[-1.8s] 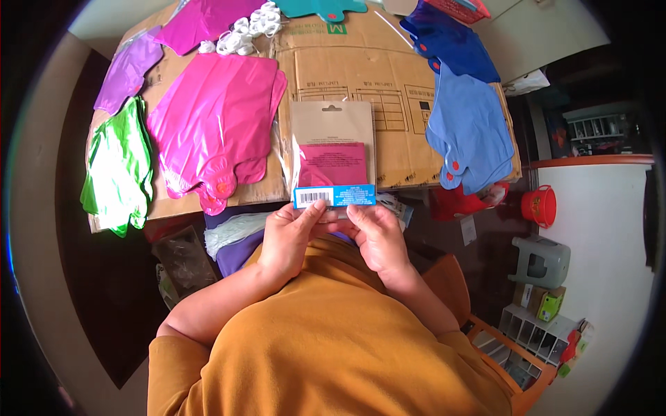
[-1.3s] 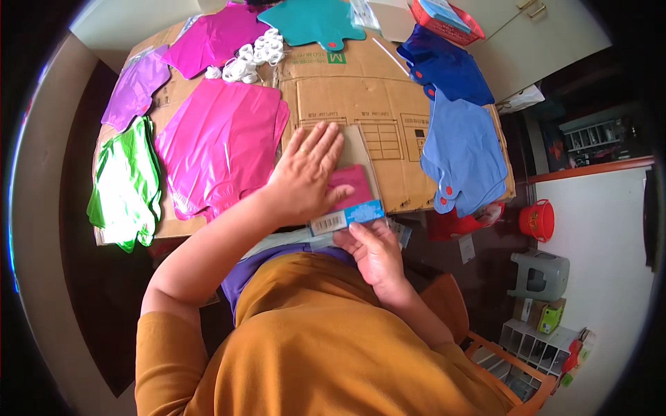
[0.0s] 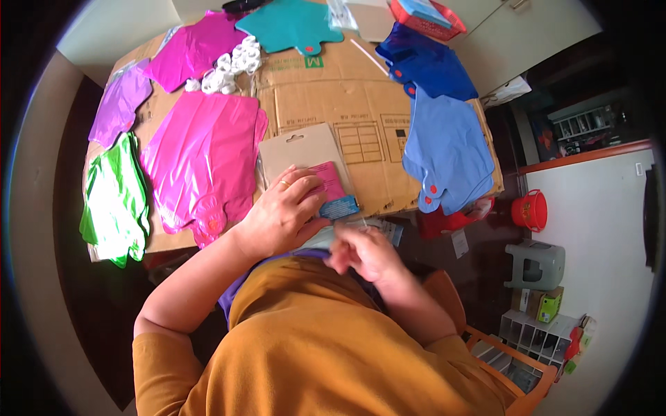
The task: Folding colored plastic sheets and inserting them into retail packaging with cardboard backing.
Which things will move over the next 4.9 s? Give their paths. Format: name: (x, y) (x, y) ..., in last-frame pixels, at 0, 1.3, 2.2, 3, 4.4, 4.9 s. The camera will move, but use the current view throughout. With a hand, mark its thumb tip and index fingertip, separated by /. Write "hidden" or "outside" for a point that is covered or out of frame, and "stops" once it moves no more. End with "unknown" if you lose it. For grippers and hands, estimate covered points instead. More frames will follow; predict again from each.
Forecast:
left hand: (320, 222)/(327, 194) (318, 214)/(319, 212) (309, 215)/(328, 207) (302, 216)/(326, 207) (296, 219)/(302, 200) (289, 242)/(314, 224)
right hand: (338, 226)/(335, 244) (374, 235)/(380, 232) (370, 221)/(371, 214) (370, 236)/(377, 233) (344, 203)/(368, 203) (357, 223)/(381, 238)

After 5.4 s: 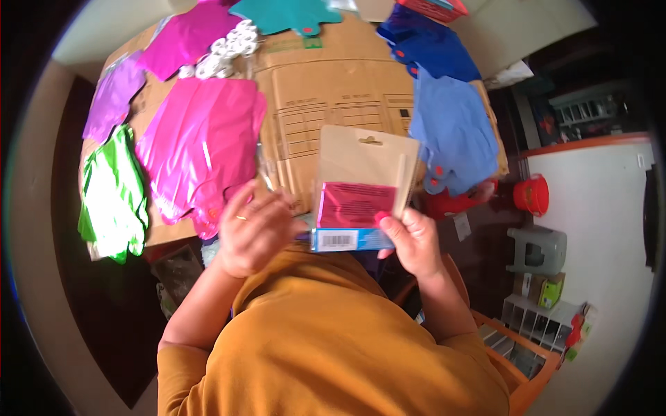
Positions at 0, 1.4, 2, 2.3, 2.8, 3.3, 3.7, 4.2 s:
clear retail packet with cardboard backing and blue label: (361, 190) (565, 177) hidden hidden hidden hidden hidden hidden
pink star-shaped foil balloon: (200, 144) (200, 144) (200, 144) (200, 144) (194, 132) (194, 82) (310, 94) (319, 113)
left hand: (290, 221)/(289, 219) (294, 152)/(288, 110) (181, 221)/(171, 203) (213, 229)/(218, 206) (203, 206)/(204, 199) (212, 187)/(190, 154) (205, 188)/(182, 151) (133, 232)/(122, 217)
right hand: (385, 218)/(377, 221) (552, 188)/(544, 183) (511, 182)/(511, 183) (399, 130)/(396, 123) (224, 191)/(221, 185) (210, 61)/(217, 62) (353, 159)/(338, 152) (348, 201)/(330, 162)

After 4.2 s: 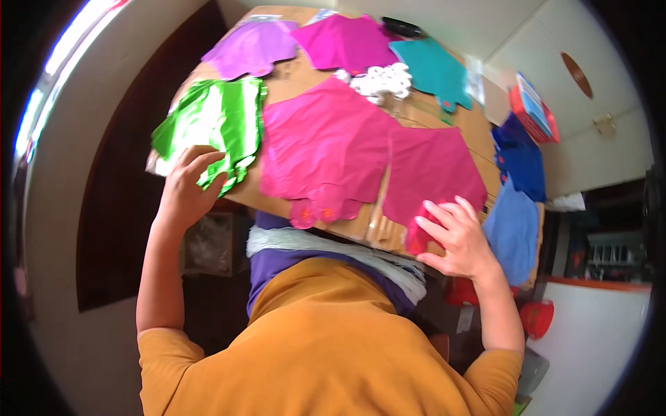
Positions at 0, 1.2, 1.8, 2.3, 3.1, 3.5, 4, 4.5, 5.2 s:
bunch of colored foil balloons with green top sheet: (213, 127) (209, 121) (249, 24) (256, 22) (258, 37) outside (356, 28) (351, 34) (349, 31)
left hand: (223, 176)/(221, 157) (216, 160)/(211, 155) (215, 170)/(204, 147) (251, 85)/(256, 71) (253, 57)/(252, 53) (254, 69)/(249, 62) (340, 82)/(357, 75) (346, 72)/(342, 66) (344, 75)/(349, 68)
right hand: (421, 257)/(424, 221) (232, 159)/(222, 152) outside (256, 45)/(247, 43) (262, 64)/(260, 63) outside (359, 54)/(354, 49) (360, 62)/(356, 62) (351, 53)/(346, 47)

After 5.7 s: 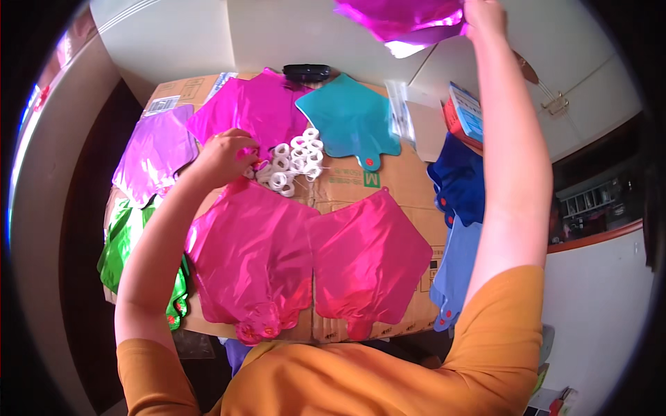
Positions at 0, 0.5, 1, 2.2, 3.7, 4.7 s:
bunch of colored foil balloons with green top sheet: (404, 19) (363, 101) (362, 107) (539, 145) (474, 254) (475, 256)
left hand: (254, 158)/(256, 146) (353, 165)/(363, 160) (359, 140)/(359, 135) (425, 201)/(433, 199) (431, 312)/(448, 310) (451, 292)/(448, 284)
right hand: outside (370, 137)/(369, 135) (368, 140)/(366, 135) (538, 174)/(537, 171) (472, 296)/(475, 288) (467, 296)/(470, 286)

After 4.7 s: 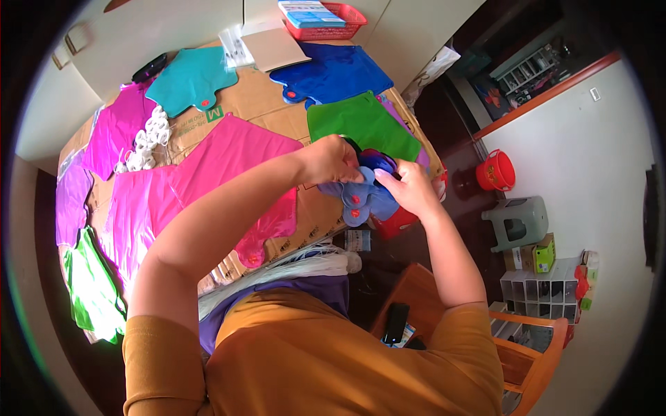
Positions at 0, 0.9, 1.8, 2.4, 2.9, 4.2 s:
pink star-shaped foil balloon: (231, 161) (231, 161) (231, 161) (180, 276) (188, 272) (249, 226)
bunch of colored foil balloons with green top sheet: (364, 130) (496, 96) (235, 172) (222, 234) (233, 231) (238, 218)
left hand: (356, 179)/(351, 173) (352, 182)/(349, 162) (256, 293)/(261, 288) (222, 298)/(258, 279) (262, 282)/(273, 281) (259, 305)/(280, 275)
right hand: (379, 175)/(379, 164) (520, 85)/(523, 90) (258, 230)/(248, 209) (267, 290)/(260, 273) (285, 300)/(274, 276) (277, 168)/(265, 158)

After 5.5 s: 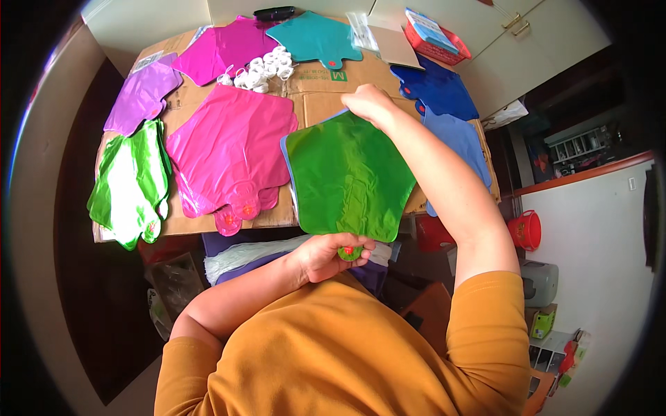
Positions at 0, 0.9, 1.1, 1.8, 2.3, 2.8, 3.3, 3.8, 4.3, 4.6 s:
bunch of colored foil balloons with green top sheet: (349, 177) (361, 180) (358, 179) (352, 176) (354, 168) (359, 162) (361, 171) (376, 169) stops
left hand: (363, 238)/(367, 237) (367, 237)/(368, 241) (360, 231)/(366, 232) (362, 226)/(364, 230) (367, 222)/(366, 227) (381, 219)/(382, 224) (368, 222)/(371, 226) stops
right hand: (347, 105)/(354, 108) (366, 109)/(364, 108) (372, 104)/(363, 109) (351, 108)/(347, 109) (358, 99)/(346, 92) (327, 193)/(313, 193) (319, 185)/(322, 181) (358, 170)/(354, 164) (361, 170)/(364, 166) (364, 174)/(364, 168)

